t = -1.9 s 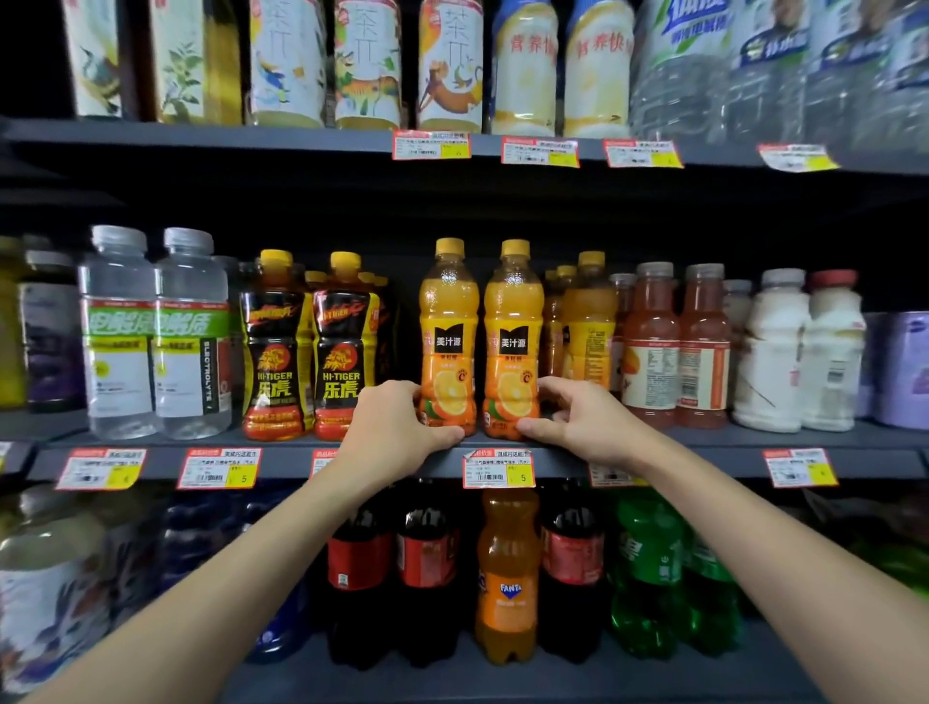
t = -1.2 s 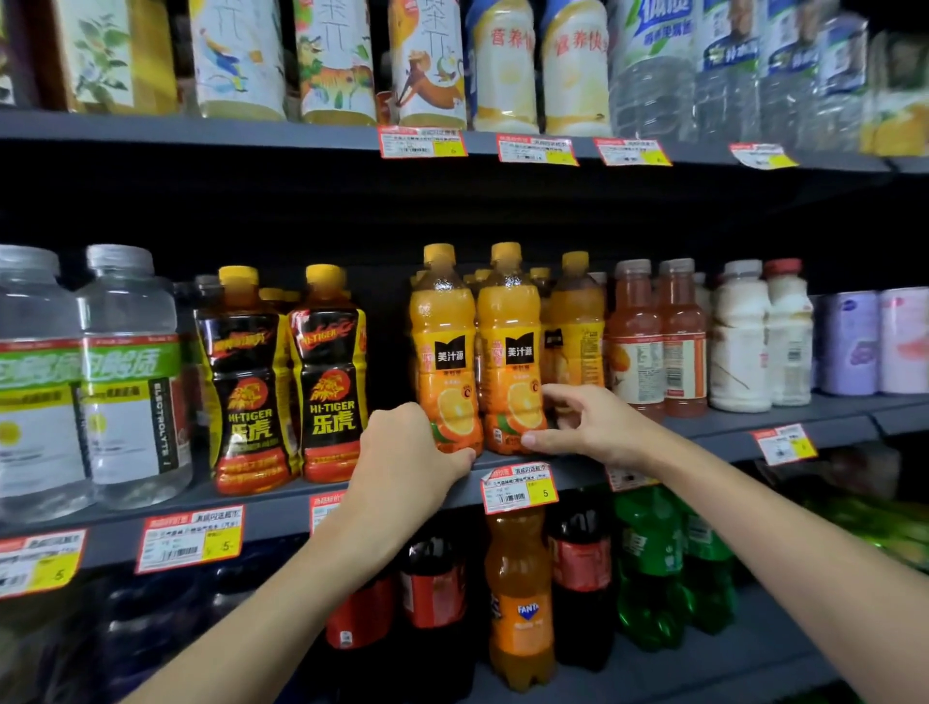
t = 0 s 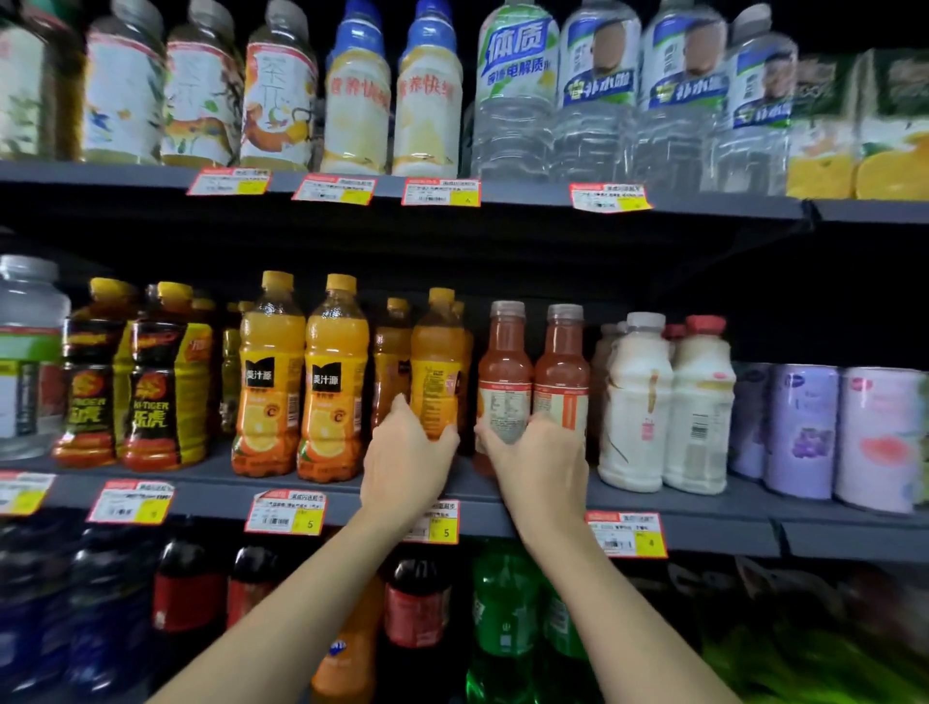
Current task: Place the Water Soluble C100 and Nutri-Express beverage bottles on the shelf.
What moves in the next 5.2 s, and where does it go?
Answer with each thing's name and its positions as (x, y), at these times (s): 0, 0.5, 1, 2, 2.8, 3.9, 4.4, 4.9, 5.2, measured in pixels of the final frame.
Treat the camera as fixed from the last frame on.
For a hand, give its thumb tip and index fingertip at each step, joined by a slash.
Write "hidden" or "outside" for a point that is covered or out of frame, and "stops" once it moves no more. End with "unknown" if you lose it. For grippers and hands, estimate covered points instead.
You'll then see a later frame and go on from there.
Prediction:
left hand: (452, 420)/(420, 408) (455, 416)/(432, 410) (459, 417)/(435, 415) (464, 442)/(427, 436) (454, 454)/(418, 435) (450, 457)/(413, 458) stops
right hand: (483, 416)/(522, 430) (469, 392)/(534, 354) (478, 393)/(534, 367) (487, 433)/(522, 406) (477, 450)/(522, 408) (468, 465)/(519, 422) (494, 466)/(508, 429) stops

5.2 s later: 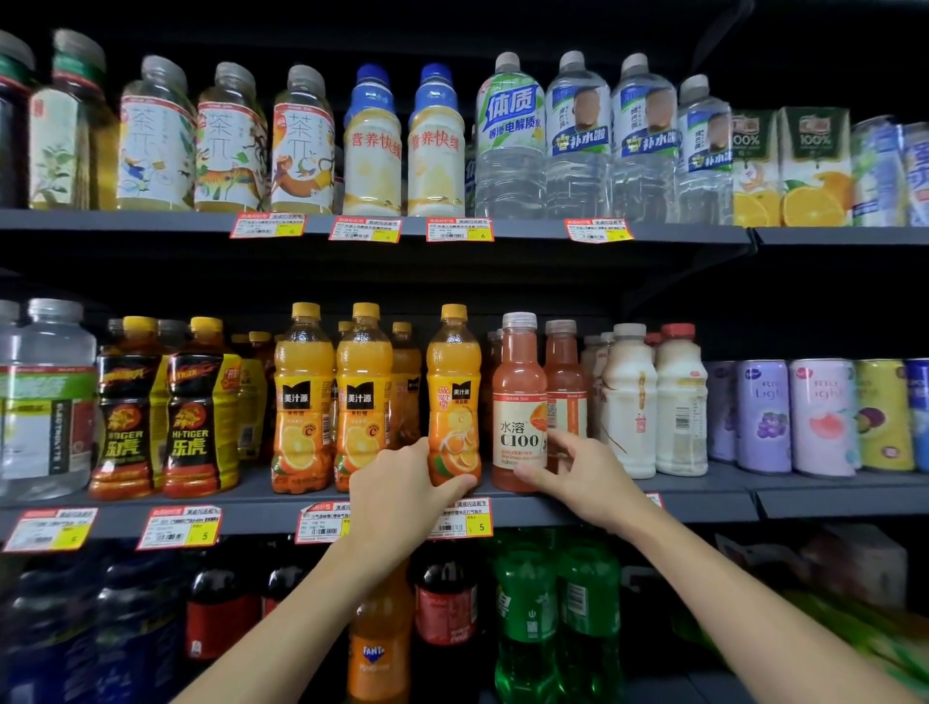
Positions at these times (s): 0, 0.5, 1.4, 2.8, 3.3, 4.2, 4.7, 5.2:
C100 grapefruit drink bottle: (565, 392) (565, 392) (569, 398) (598, 400) (598, 400) (603, 397) (606, 397) (619, 396)
left hand: (480, 466)/(440, 459) (474, 481)/(439, 436) (556, 444)/(534, 349) (546, 446)/(532, 369) (546, 446)/(532, 369) (549, 447)/(534, 367) (550, 452)/(533, 366) (554, 460)/(535, 364)
right hand: (515, 470)/(523, 435) (511, 481)/(524, 428) (548, 386)/(570, 340) (571, 391)/(597, 345) (553, 369)/(590, 369) (573, 401)/(574, 375) (563, 447)/(602, 380) (559, 464)/(597, 403)

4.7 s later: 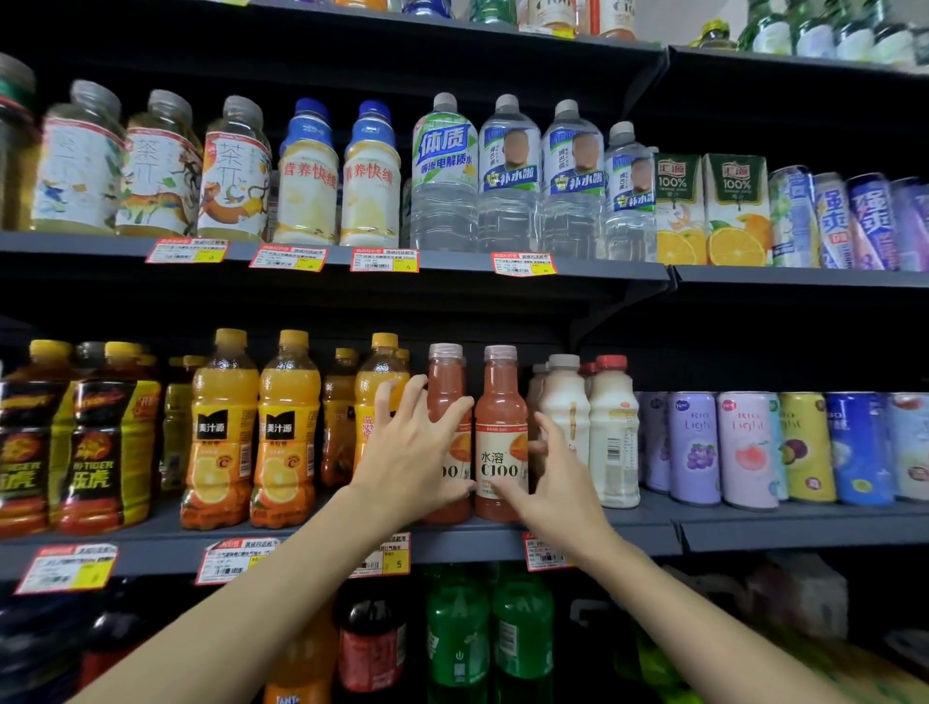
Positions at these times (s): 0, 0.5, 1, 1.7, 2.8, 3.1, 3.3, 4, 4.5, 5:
Nutri-Express bottle with white cap: (565, 421) (565, 421) (565, 421) (577, 433) (584, 436) stops
Nutri-Express bottle with red cap: (613, 431) (613, 431) (613, 431) (619, 430) (637, 435) stops
left hand: (476, 484)/(462, 396) (479, 492)/(463, 393) (477, 489)/(458, 396) (597, 445)/(578, 346) (612, 429)/(578, 359) (607, 433)/(582, 356) (605, 434)/(582, 353) (588, 442)/(572, 367) (595, 446)/(582, 364) (572, 445)/(583, 350)
right hand: (488, 479)/(532, 410) (482, 497)/(525, 434) (482, 499)/(525, 435) (593, 455)/(633, 387) (620, 478)/(650, 392) (618, 477)/(650, 394) (617, 477)/(647, 391) (626, 476)/(649, 395) (611, 472)/(639, 437) (612, 475)/(644, 441)

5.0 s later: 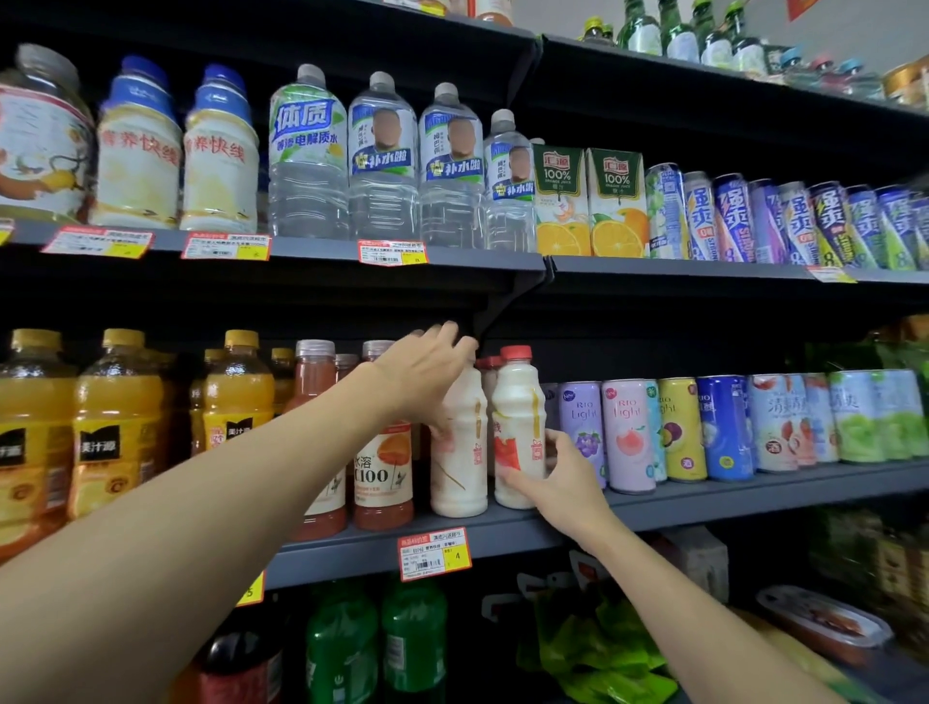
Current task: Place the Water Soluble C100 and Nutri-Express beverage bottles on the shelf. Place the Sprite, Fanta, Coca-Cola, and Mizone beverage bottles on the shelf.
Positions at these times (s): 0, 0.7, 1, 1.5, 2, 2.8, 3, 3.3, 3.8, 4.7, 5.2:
left hand: (456, 442)/(469, 343) (477, 442)/(470, 347) (509, 424)/(463, 350) (481, 436)/(461, 366) (467, 452)/(452, 359) (467, 449)/(455, 347) (467, 448)/(457, 341) (468, 451)/(456, 346) (464, 454)/(460, 340) (466, 459)/(461, 336) (404, 615)/(401, 556)
right hand: (498, 470)/(532, 433) (507, 470)/(523, 442) (512, 468)/(534, 429) (516, 468)/(518, 436) (516, 469)/(520, 439) (512, 473)/(516, 440) (513, 474)/(515, 440) (503, 471)/(518, 436) (501, 474)/(512, 442) (493, 490)/(516, 441) (475, 613)/(509, 582)

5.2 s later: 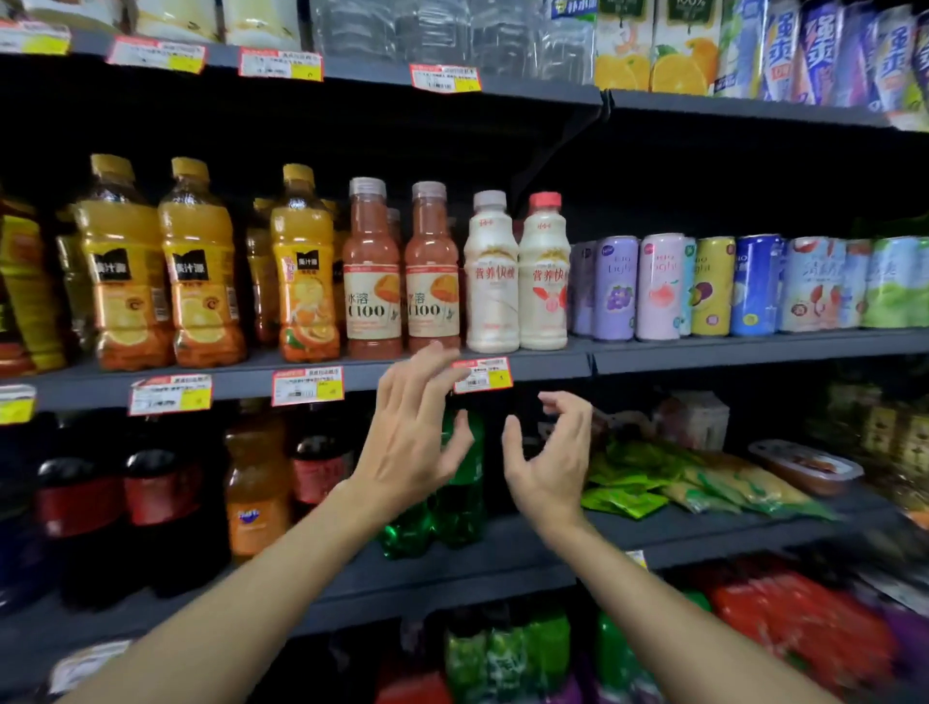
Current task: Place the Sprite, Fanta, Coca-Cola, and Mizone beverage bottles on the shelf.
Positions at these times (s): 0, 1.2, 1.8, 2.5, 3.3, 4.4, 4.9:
green Sprite bottle: (406, 525) (399, 465) (409, 470) stops
green Sprite bottle: (462, 486) (506, 461) (505, 463) (477, 469) (476, 466) stops
left hand: (461, 411)/(459, 365) (448, 526)/(380, 525) (439, 536)/(383, 521) (427, 554)/(384, 517) (429, 548)/(392, 508) (431, 557)/(380, 503) (422, 570)/(397, 506)
right hand: (515, 420)/(545, 399) (482, 526)/(531, 493) (480, 528)/(527, 493) (457, 529)/(495, 493) (455, 534)/(500, 504) (449, 554)/(492, 494) (461, 537)/(481, 495)

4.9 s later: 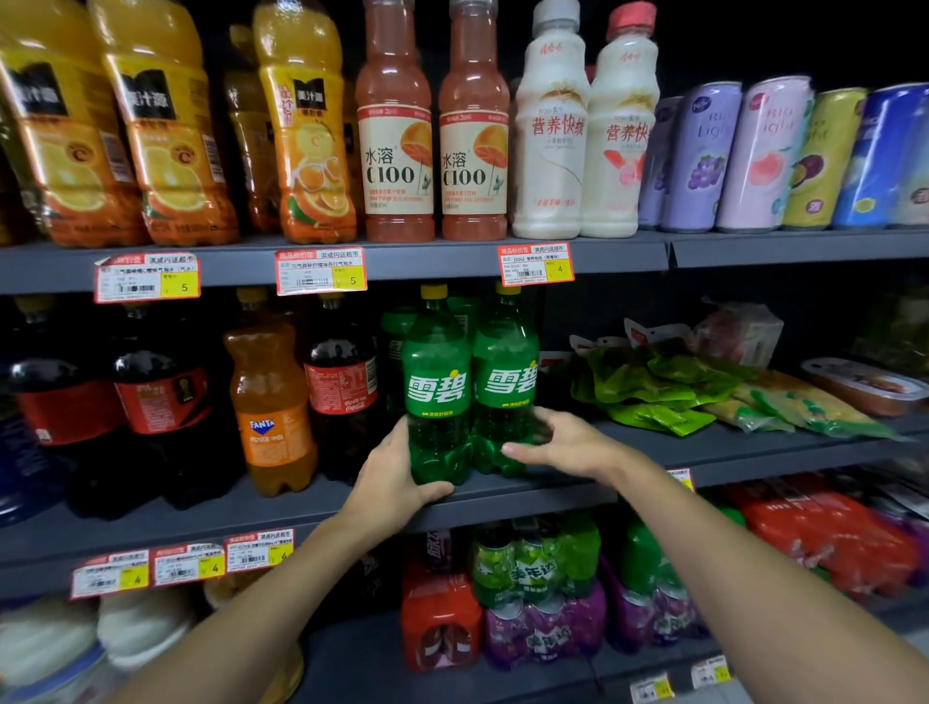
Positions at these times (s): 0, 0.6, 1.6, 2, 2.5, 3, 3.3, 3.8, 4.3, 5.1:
left hand: (454, 484)/(425, 419) (449, 486)/(414, 426) (295, 470)/(244, 452) (302, 464)/(229, 448) (306, 458)/(244, 448) (294, 471)/(221, 462) (274, 473)/(217, 450) stops
right hand: (497, 452)/(515, 409) (504, 452)/(519, 404) (383, 474)/(403, 455) (316, 463)/(391, 418) (324, 484)/(392, 437) (319, 485)/(393, 432) (309, 472)/(390, 439) (304, 472)/(382, 426) (308, 480)/(374, 427) (294, 474)/(374, 437)

